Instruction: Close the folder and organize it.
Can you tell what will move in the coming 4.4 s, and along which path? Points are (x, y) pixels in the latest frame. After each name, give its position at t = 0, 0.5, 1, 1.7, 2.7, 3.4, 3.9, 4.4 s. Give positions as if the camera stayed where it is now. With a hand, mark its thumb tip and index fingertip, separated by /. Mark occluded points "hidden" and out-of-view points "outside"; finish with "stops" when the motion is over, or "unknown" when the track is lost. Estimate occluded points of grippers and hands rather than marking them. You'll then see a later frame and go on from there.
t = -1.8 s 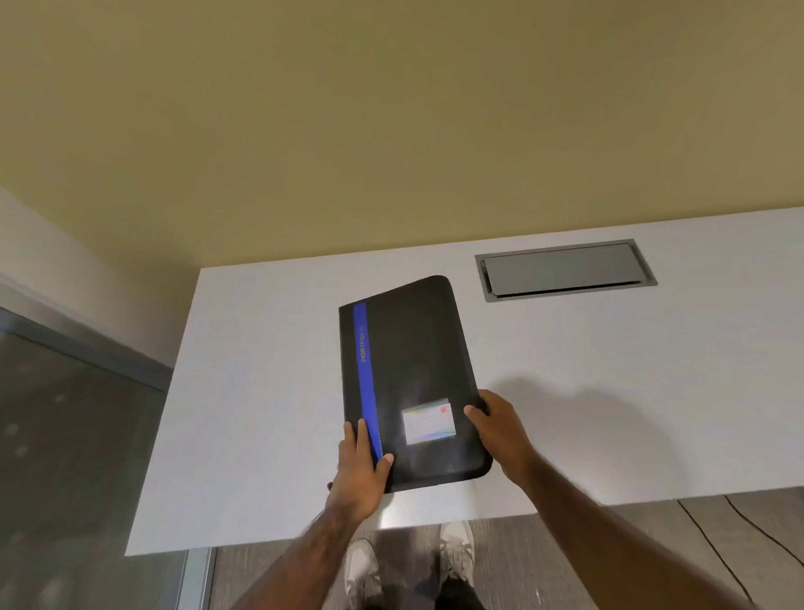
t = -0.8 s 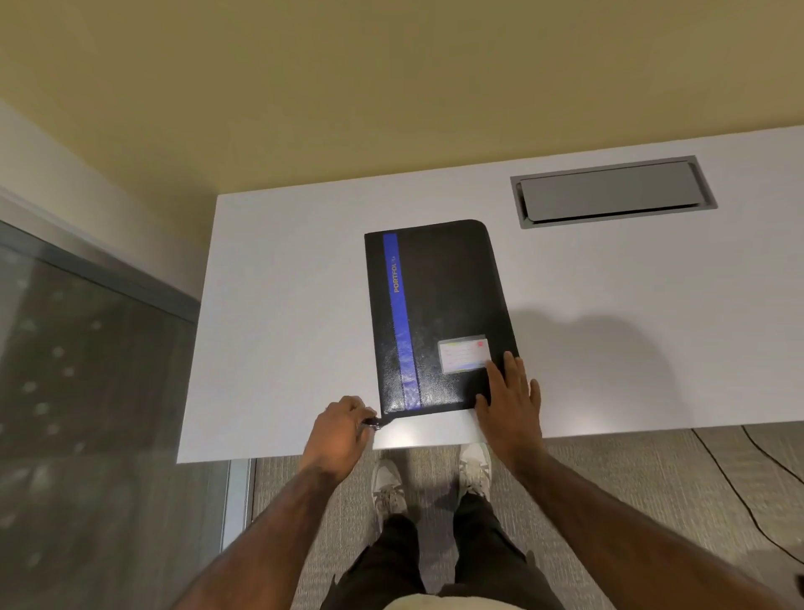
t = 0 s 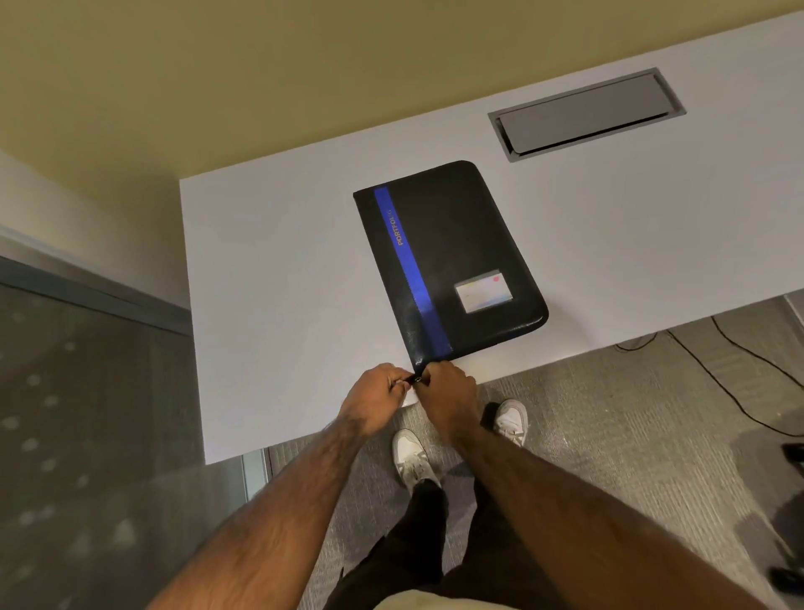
black zip folder with blue stripe: (447, 259) (446, 261) (445, 264) (452, 266) (453, 249) (454, 251) (459, 251) (471, 244)
left hand: (402, 384)/(417, 384) (400, 376)/(398, 382) (390, 379)/(388, 377) (421, 387)/(404, 364) (476, 346)/(446, 310) (470, 352)/(448, 310) (459, 351)/(450, 309) (518, 219)/(513, 206)
right hand: (418, 378)/(421, 379) (435, 370)/(441, 365) (500, 352)/(505, 351) (510, 345)/(517, 344) (515, 344)/(518, 340) (558, 305)/(563, 298) (527, 234)/(523, 229) (518, 253)/(530, 258)

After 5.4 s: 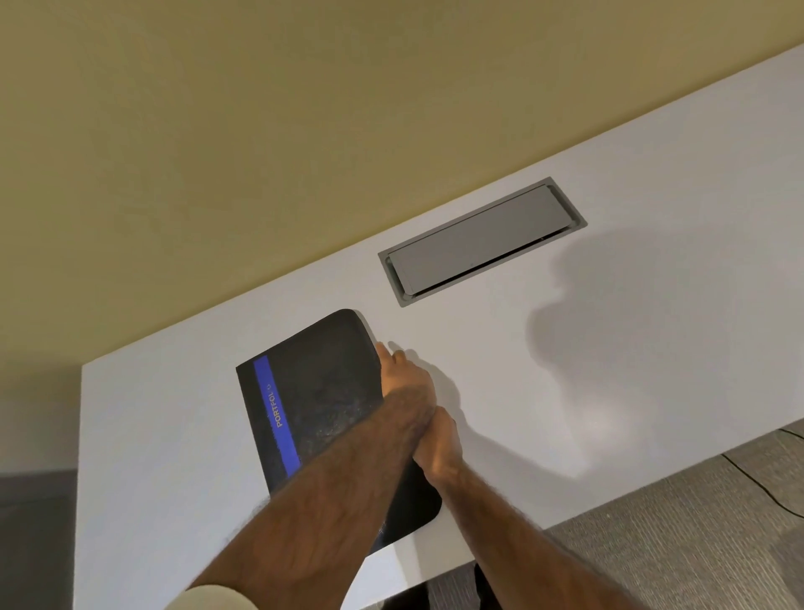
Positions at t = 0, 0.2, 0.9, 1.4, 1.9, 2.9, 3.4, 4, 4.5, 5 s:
black zip folder with blue stripe: (337, 428) (338, 430) (343, 439) (344, 433) (348, 433) (340, 435) (336, 433) (334, 360) (338, 350) (334, 346)
left hand: (413, 394)/(404, 378) (405, 386)/(402, 363) (354, 311)/(348, 300) (349, 306)/(346, 296) (279, 330)/(271, 336) (265, 416)/(267, 413) (280, 452)/(275, 438) (275, 374)/(267, 366) (279, 365)/(273, 358) (293, 372)/(269, 353)

